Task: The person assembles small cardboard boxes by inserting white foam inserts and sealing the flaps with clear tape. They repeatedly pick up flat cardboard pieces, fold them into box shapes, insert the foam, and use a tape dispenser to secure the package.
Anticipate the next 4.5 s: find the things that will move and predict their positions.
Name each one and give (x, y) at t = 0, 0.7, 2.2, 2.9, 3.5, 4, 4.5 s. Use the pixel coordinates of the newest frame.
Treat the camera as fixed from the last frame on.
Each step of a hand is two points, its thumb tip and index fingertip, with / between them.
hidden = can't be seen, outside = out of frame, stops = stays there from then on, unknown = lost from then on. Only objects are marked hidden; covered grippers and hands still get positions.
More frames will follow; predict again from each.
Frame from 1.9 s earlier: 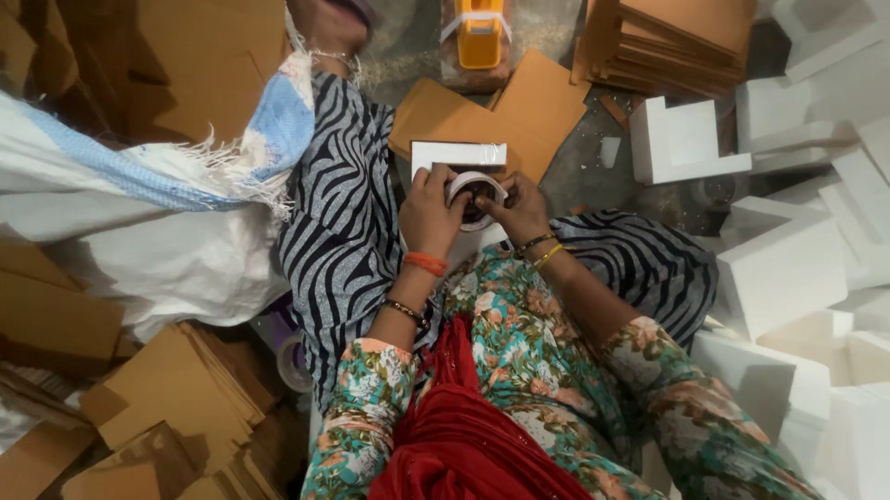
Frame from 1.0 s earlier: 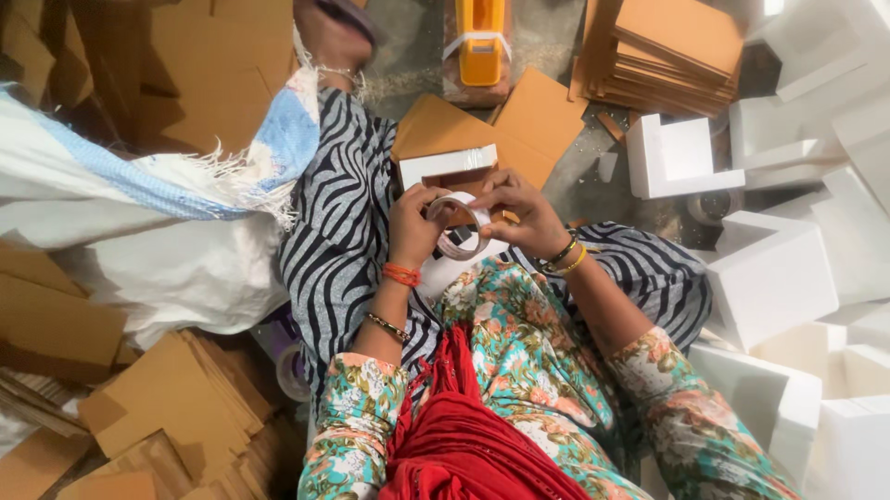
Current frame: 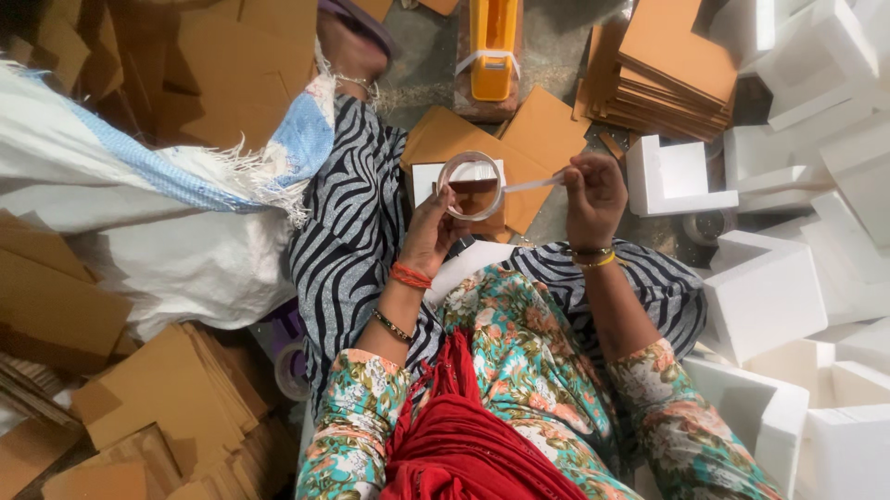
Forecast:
empty white tape core: (471, 186) (380, 189) hidden hidden hidden hidden hidden
roll of clear tape: (293, 371) (293, 371) (293, 371) (478, 244) (513, 264) (507, 253) (491, 256)
left hand: (444, 191)/(453, 197) (352, 177)/(365, 176) (296, 356)/(297, 350) (432, 255)/(454, 249) (502, 270)/(493, 251) (499, 244)/(490, 230) (489, 241)/(468, 230)
right hand: (570, 174)/(577, 166) (684, 141)/(705, 120) (514, 174)/(519, 176) (522, 235)/(492, 214) (582, 223)/(529, 223) (564, 214)/(519, 245) (535, 227)/(506, 258)

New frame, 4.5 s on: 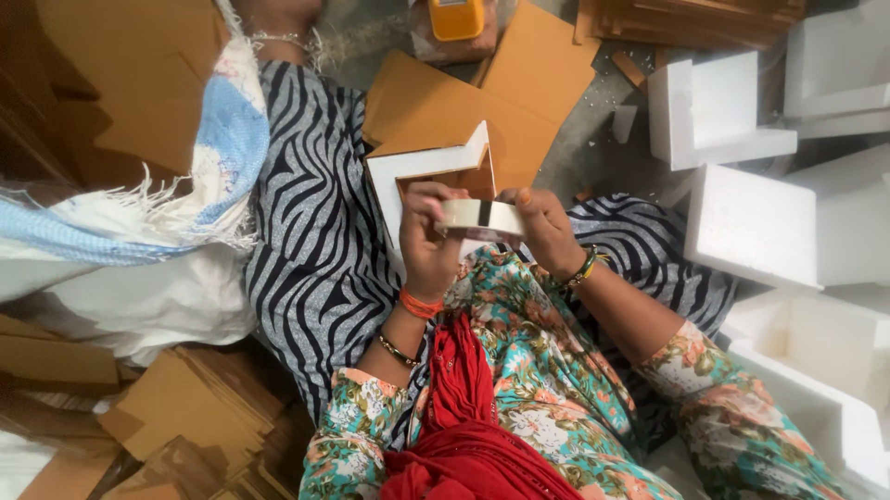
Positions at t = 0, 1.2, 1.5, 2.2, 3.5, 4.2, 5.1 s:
roll of clear tape: (481, 218) (525, 271) (524, 271) (517, 250) (486, 207) (504, 227) (499, 230)
left hand: (469, 218)/(441, 210) (523, 296)/(500, 280) (522, 297)/(505, 291) (515, 281)/(507, 274) (487, 249)/(479, 209) (500, 255)/(479, 245) (489, 254)/(487, 237)
right hand: (527, 192)/(496, 225) (575, 212)/(553, 254) (578, 215)/(557, 256) (565, 197)/(542, 251) (515, 225)/(501, 198) (535, 220)/(516, 200) (523, 215)/(504, 206)

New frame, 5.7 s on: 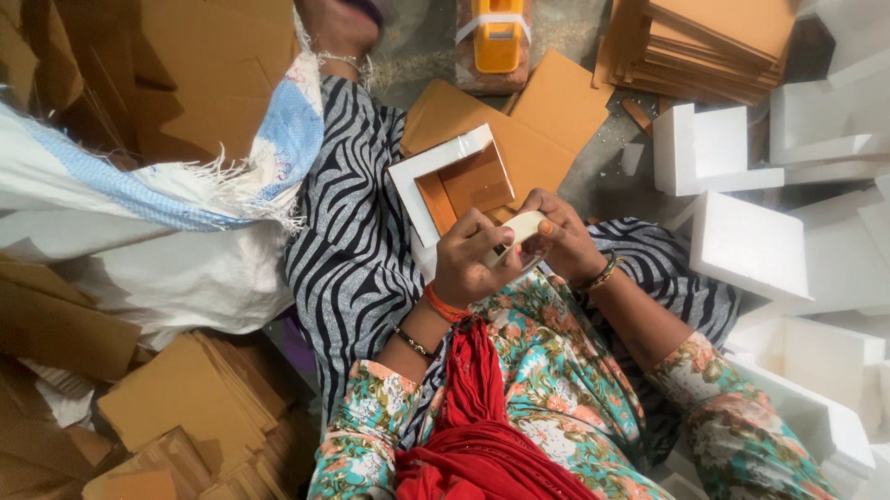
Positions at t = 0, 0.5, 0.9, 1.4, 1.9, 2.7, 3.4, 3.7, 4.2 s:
left hand: (514, 246)/(511, 230) (513, 254)/(503, 231) (512, 253)/(506, 244) (515, 255)/(508, 239) (500, 247)/(505, 233) (501, 252)/(506, 234) (498, 252)/(492, 229) (496, 250)/(502, 227) (506, 254)/(498, 222)

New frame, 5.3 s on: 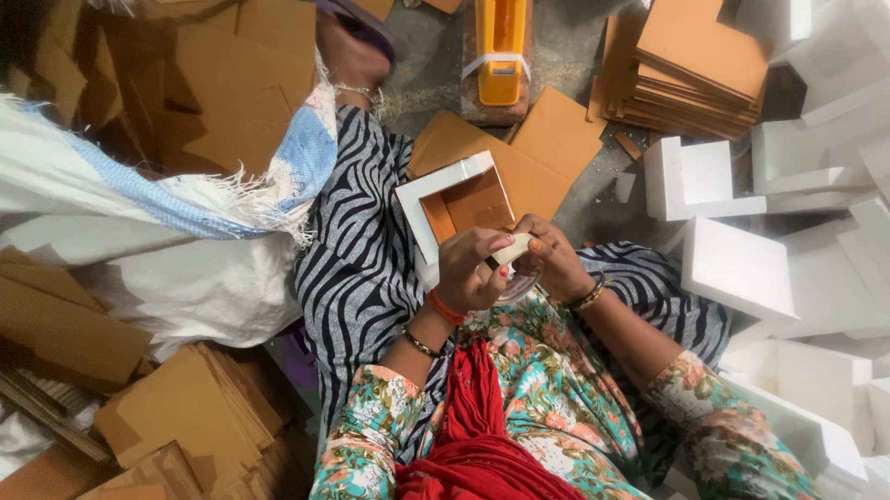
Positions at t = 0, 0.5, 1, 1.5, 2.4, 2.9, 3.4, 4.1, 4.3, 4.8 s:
black plastic dispenser hub: hidden hidden hidden hidden hidden (470, 255) (470, 255) (470, 255) (475, 244) (518, 237)
roll of clear tape: (510, 260) (523, 241) (525, 221) (516, 228) (520, 218) (514, 224) (505, 257) (534, 250) (549, 217) (535, 231)
left hand: (505, 262)/(509, 238) (483, 234)/(486, 229) (487, 227)/(486, 218) (482, 233)/(476, 230) (490, 224)/(482, 218) (467, 206)/(468, 208) (494, 233)/(488, 228) (478, 233)/(476, 217) (479, 261)/(478, 245) (496, 229)/(500, 208)
right hand: (535, 240)/(518, 242) (531, 248)/(530, 230) (507, 253)/(513, 230) (499, 263)/(502, 235) (500, 255)/(515, 228) (511, 256)/(525, 224) (501, 273)/(490, 227) (566, 254)/(529, 209) (590, 222)/(562, 177) (559, 234)/(542, 191)

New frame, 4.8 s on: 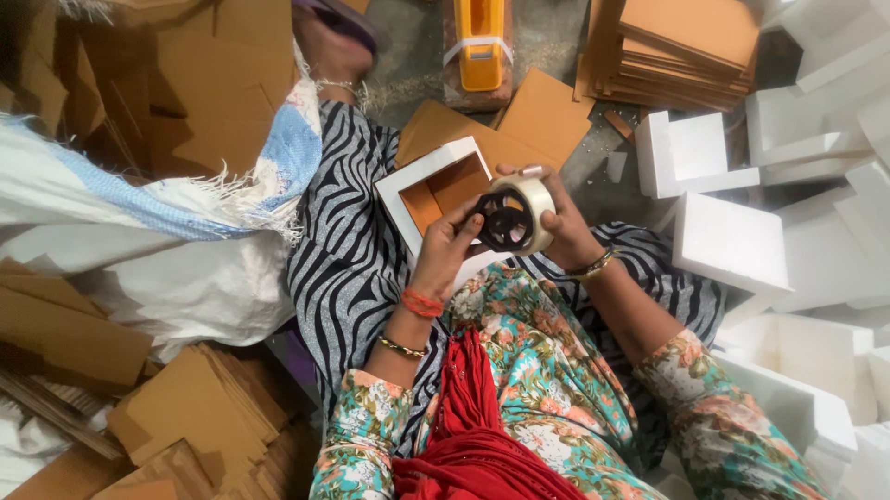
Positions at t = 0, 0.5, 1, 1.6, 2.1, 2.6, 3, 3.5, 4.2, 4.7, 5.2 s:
black plastic dispenser hub: (502, 222) (497, 229) (507, 225) (492, 237) (497, 241) (498, 229) (500, 219) (501, 209) (486, 200) (475, 196) (477, 197)
roll of clear tape: (517, 215) (509, 227) (520, 225) (506, 237) (511, 241) (491, 305) (489, 293) (503, 205) (486, 199) (473, 196) (475, 196)
left hand: (480, 216)/(484, 194) (472, 209)/(477, 197) (485, 209)/(492, 193) (481, 234)/(489, 211) (471, 240)/(485, 198) (438, 282)/(505, 238) (443, 257)/(503, 225) (484, 218)/(479, 191) (468, 205)/(461, 183) (456, 199)/(452, 175) (458, 200)/(455, 174)
right hand: (540, 217)/(523, 175) (532, 227)/(514, 187) (536, 228)/(525, 189) (508, 265)/(505, 220) (511, 278)/(497, 233) (495, 356)/(488, 318) (492, 327)/(485, 288) (546, 181)/(508, 165) (505, 204)/(497, 182) (509, 211)/(498, 193) (513, 209)/(501, 189)

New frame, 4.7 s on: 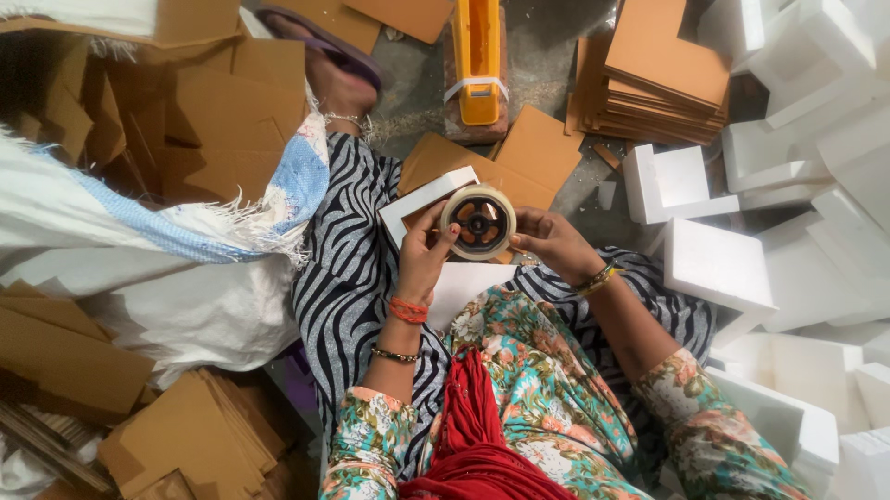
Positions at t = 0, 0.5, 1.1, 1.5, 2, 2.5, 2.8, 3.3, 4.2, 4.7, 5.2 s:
black plastic dispenser hub: (478, 224) (480, 225) outside (472, 11) (479, 31) (470, 24) (470, 26) hidden hidden hidden hidden
roll of clear tape: (478, 224) (480, 223) outside (489, 11) (496, 30) (487, 25) (485, 30) (485, 35) (472, 23) stops
white foam corner with cardboard lining: (432, 214) (432, 214) (433, 211) (424, 205) (427, 207) (429, 203) (435, 205) (438, 203) (438, 198) (440, 198) (485, 209)
flat brown cardboard piece: (535, 156) (535, 156) (535, 156) (535, 156) (535, 156) (535, 156) (535, 156) (535, 156) (535, 156) (515, 158) (520, 142)
left hand: (460, 227)/(456, 204) (463, 227)/(459, 203) (444, 207)/(411, 172) (442, 206)/(420, 175) (441, 207)/(421, 173) (442, 212)/(421, 174) (444, 213)/(424, 175) (443, 214)/(424, 176) (410, 206)/(390, 181) (416, 211)/(391, 186) (428, 274)/(416, 187)
right hand: (511, 238)/(500, 221) (515, 236)/(503, 218) (504, 27)/(527, 13) (478, 47)/(503, 29) (487, 63)/outside (479, 69)/outside (476, 76)/outside (477, 63)/outside (538, 187)/(538, 158) (583, 160)/(559, 144) (556, 170)/(564, 139)

